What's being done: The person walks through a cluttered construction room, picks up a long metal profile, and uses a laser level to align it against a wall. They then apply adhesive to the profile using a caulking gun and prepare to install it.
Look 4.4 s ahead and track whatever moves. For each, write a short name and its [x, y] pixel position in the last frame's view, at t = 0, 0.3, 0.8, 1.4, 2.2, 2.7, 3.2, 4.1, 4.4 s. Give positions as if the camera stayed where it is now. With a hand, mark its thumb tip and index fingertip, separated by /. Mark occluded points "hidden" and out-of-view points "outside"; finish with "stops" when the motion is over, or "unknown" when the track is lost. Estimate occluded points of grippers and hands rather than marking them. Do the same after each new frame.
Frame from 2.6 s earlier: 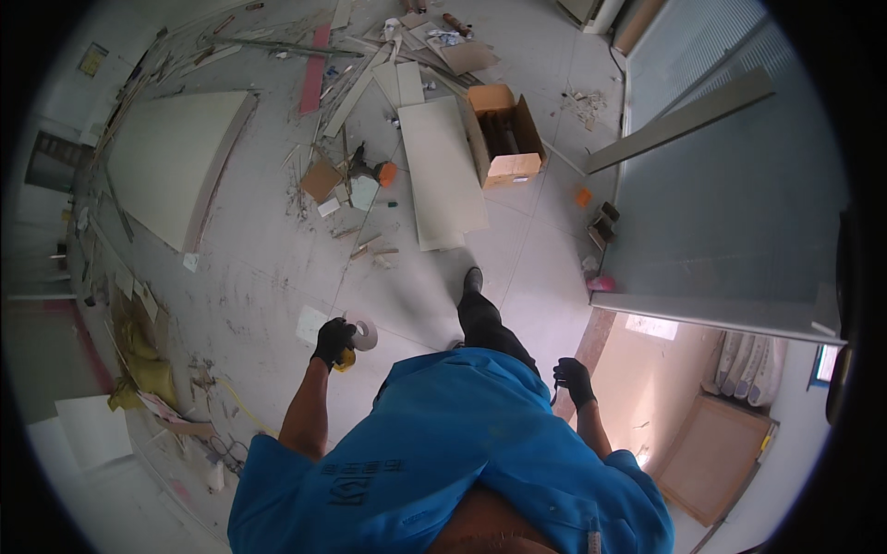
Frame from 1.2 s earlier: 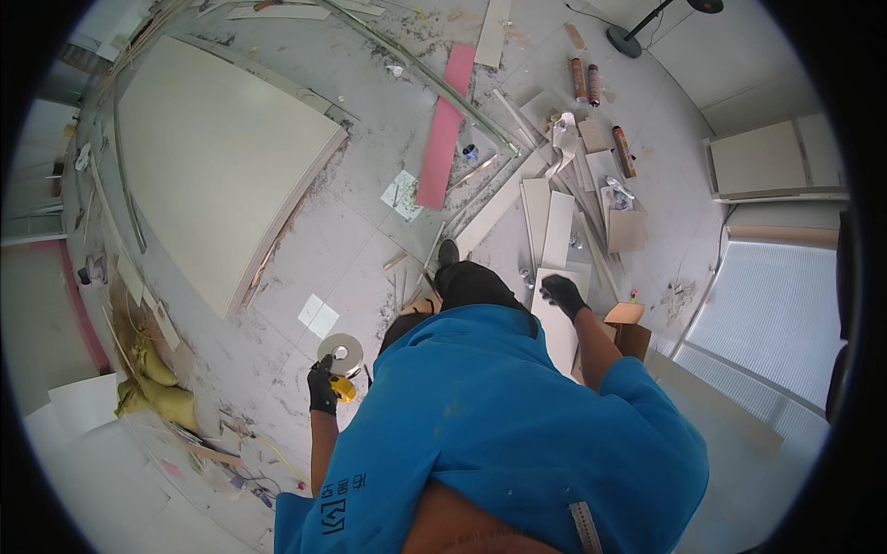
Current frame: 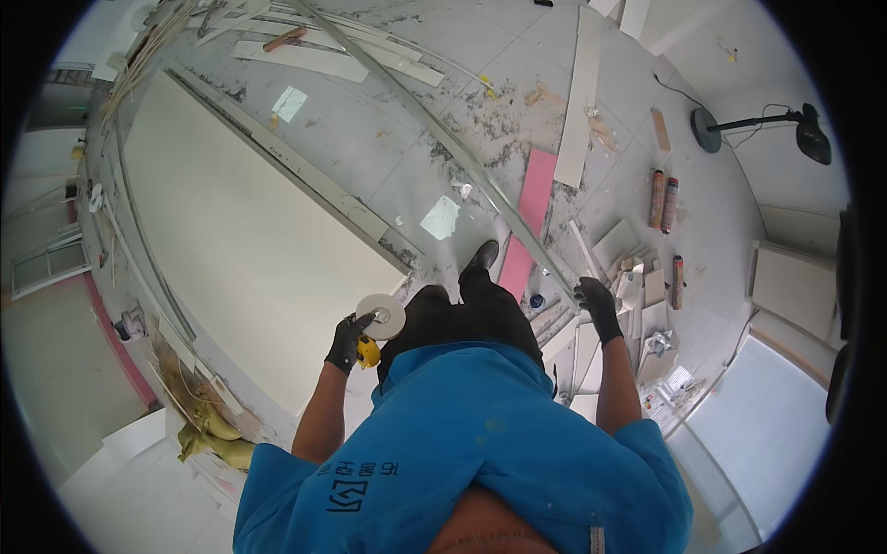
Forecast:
white tape roll: [380, 316] [426, 266] [427, 272] [431, 267] [452, 230] [497, 202] [509, 209] [435, 81] [437, 83]
yellow tape measure: [369, 353] [403, 293] [398, 276] [406, 271] [433, 257] [463, 237] [469, 244] [424, 112] [426, 116]
long shiny metal profile: [443, 138] [443, 138] [443, 138] [457, 161] [426, 98] [426, 121] [421, 118] [425, 132] [427, 134]
left hand: [369, 316]/[373, 314] [421, 263]/[418, 269] [428, 263]/[419, 271] [425, 261]/[417, 264] [443, 219]/[448, 227] [473, 205]/[471, 216] [476, 204]/[480, 209] [426, 77]/[427, 89] [423, 81]/[427, 89]
right hand: [582, 288]/[576, 287] [598, 311]/[594, 311] [536, 291]/[538, 290] [508, 239]/[513, 234] [526, 271]/[531, 263] [534, 312]/[547, 299] [526, 310]/[553, 271] [557, 303]/[551, 294] [554, 308]/[562, 308]

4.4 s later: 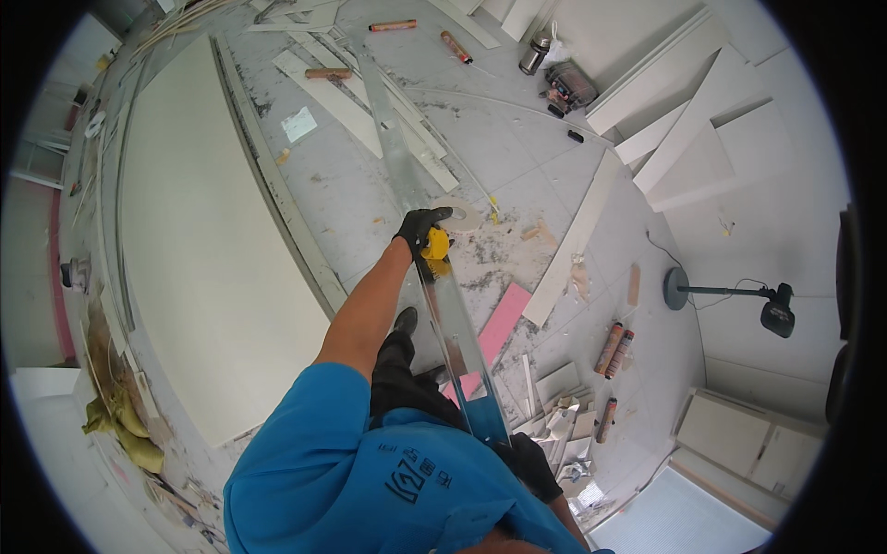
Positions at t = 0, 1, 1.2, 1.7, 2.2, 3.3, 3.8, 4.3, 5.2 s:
white tape roll: [457, 216] [459, 307] [468, 311] [474, 321] [476, 333] [490, 295] [435, 275] [343, 326] [335, 333]
yellow tape measure: [435, 245] [424, 337] [430, 339] [436, 348] [438, 354] [465, 291] [396, 283] [313, 352] [316, 362]
long shiny metal profile: [435, 277] [459, 267] [452, 263] [457, 274] [485, 378] [481, 388] [443, 354] [462, 311] [451, 219]
left hand: [446, 211]/[446, 217] [445, 304]/[451, 300] [453, 309]/[457, 305] [460, 320]/[464, 316] [466, 327]/[465, 326] [529, 355]/[521, 354] [430, 268]/[423, 273] [338, 325]/[333, 324] [327, 330]/[326, 335]
right hand: [497, 452]/[503, 452] [528, 444]/[515, 446] [523, 444]/[513, 446] [519, 442]/[514, 434] [512, 438]/[512, 428] [509, 429]/[509, 431] [481, 436]/[487, 436] [508, 424]/[510, 422] [524, 365]/[526, 362]

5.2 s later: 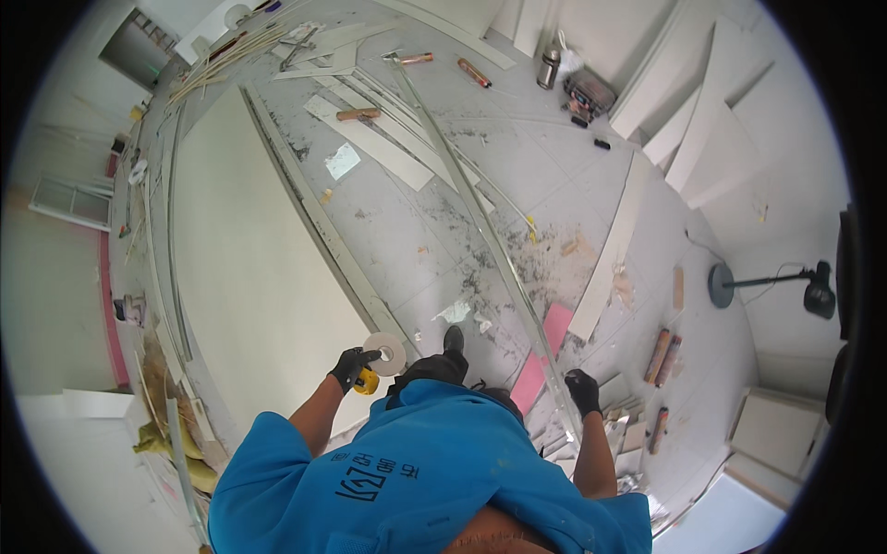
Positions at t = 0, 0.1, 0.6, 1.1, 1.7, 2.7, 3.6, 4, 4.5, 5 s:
white tape roll: [384, 355] [380, 338] [334, 286] [317, 279] [263, 218] [260, 184] [236, 125] [220, 116] [212, 86] [208, 78]
yellow tape measure: [366, 381] [364, 367] [331, 320] [334, 301] [281, 225] [277, 178] [242, 120] [222, 115] [213, 86] [210, 77]
long shiny metal profile: [492, 242] [497, 246] [460, 174] [460, 174] [460, 174] [460, 174] hidden hidden hidden hidden
left hand: [376, 352]/[375, 356] [372, 338]/[372, 343] [327, 288]/[330, 296] [313, 275]/[322, 287] [260, 219]/[271, 226] [256, 182]/[267, 190] [231, 125]/[237, 129] [216, 116]/[220, 120] [208, 87]/[210, 91] [205, 79]/[207, 82]
right hand: [567, 379]/[570, 376] [561, 371]/[563, 369] [544, 291]/[544, 294] [477, 136]/[478, 138] [358, 103]/[360, 107] [302, 91]/[305, 92] [280, 50]/[281, 50] [309, 38]/[312, 38] [271, 29]/[272, 31] [282, 24]/[284, 25]

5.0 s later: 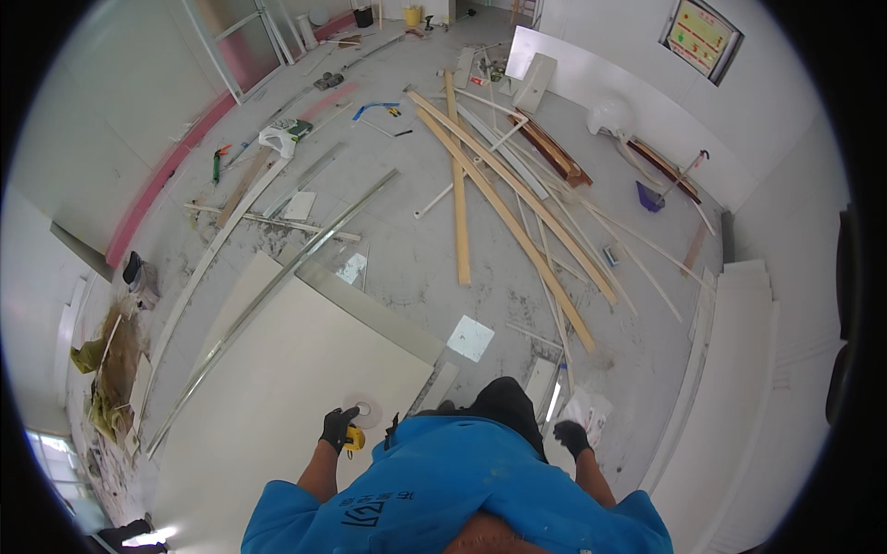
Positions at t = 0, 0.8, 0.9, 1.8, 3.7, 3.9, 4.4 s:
white tape roll: [362, 410] [393, 322] [385, 314] [284, 183] [322, 63] [338, 52] [358, 51]
yellow tape measure: [355, 438] [398, 348] [391, 337] [304, 189] [325, 62] [338, 51] [356, 46]
left hand: [355, 407]/[353, 413] [385, 320]/[386, 328] [381, 313]/[382, 322] [281, 184]/[288, 186] [317, 62]/[320, 65] [334, 51]/[337, 54] [355, 51]/[357, 53]
right hand: [555, 428]/[553, 431] [547, 219]/[544, 222] [533, 208]/[530, 212] [469, 120]/[469, 124] [387, 31]/[389, 33] [398, 31]/[400, 32] [375, 58]/[373, 57]

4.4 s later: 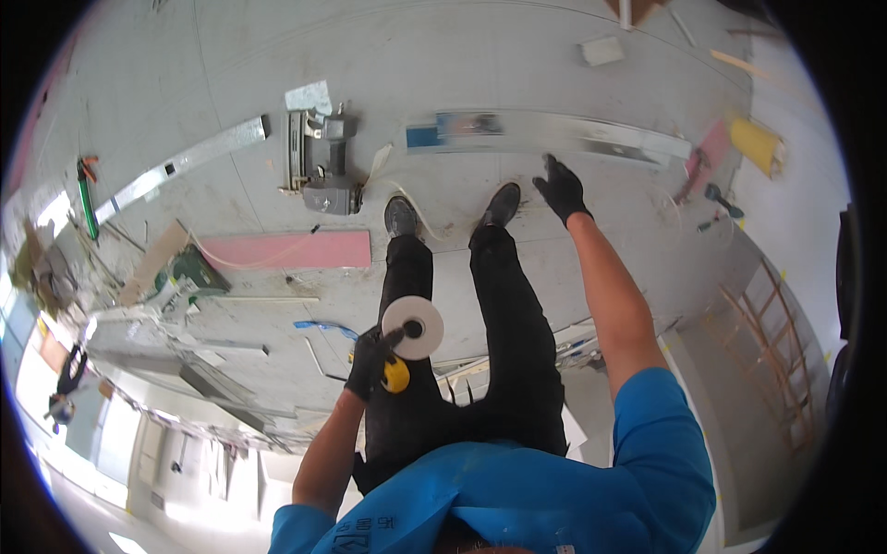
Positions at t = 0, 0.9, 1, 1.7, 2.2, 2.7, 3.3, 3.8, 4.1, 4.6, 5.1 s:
white tape roll: [412, 328] [452, 311] [449, 309] [434, 323] [386, 328] [467, 398] [584, 460] [587, 450] [633, 445] [666, 442] [692, 422]
yellow tape measure: [395, 374] [451, 363] [449, 361] [440, 369] [392, 372] [434, 427] [496, 450] [536, 462] hidden hidden hidden
short ribbed metal profile: [554, 132] [533, 135] [534, 137] [710, 171] [820, 279] [811, 376] [688, 531] [663, 510] [677, 498] [691, 494] [731, 451]
left hand: [400, 330]/[401, 333] [447, 321]/[444, 321] [443, 315]/[443, 317] [423, 331]/[429, 325] [372, 341]/[378, 327] [458, 415]/[449, 388] [558, 467]/[572, 454] [568, 457]/[590, 443] [615, 452]/[629, 439] [653, 444]/[665, 434] [676, 433]/[685, 417]
right hand: [533, 182]/[544, 157] [508, 136]/[502, 110] [523, 150]/[514, 117] [689, 184]/[723, 161] unknown

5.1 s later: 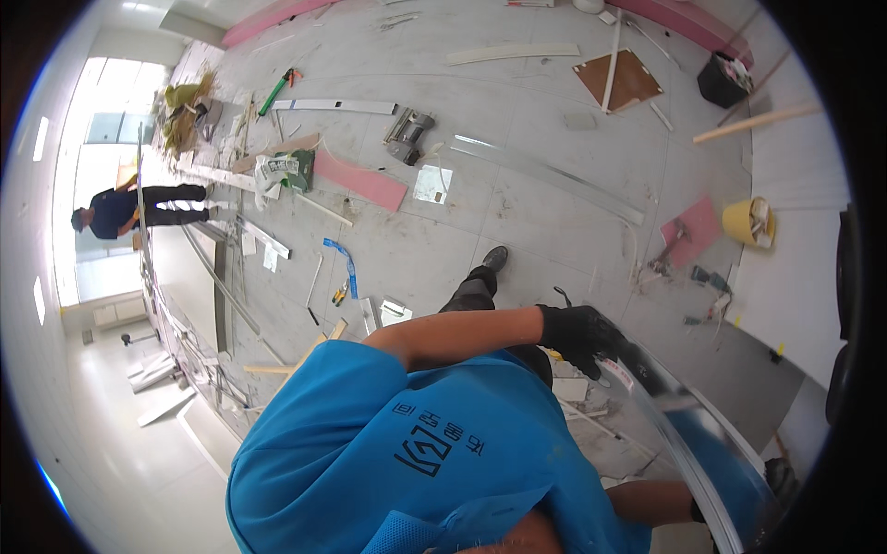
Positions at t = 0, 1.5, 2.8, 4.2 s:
white tape roll: [618, 373] [357, 140] [536, 219] [480, 217]
yellow tape measure: hidden [355, 173] hidden [508, 185]
short ribbed metal profile: [700, 443] [345, 88] [494, 259] [439, 294]
medium metal channel with blue mark: [335, 105] [335, 105] [349, 105] [240, 160]
left hand: [590, 377]/[608, 362] [355, 151]/[352, 156] [541, 199]/[542, 204] [487, 214]/[500, 208]
right hand: [738, 540]/[778, 495] outside [389, 105]/[394, 106] [283, 87]/[297, 77]

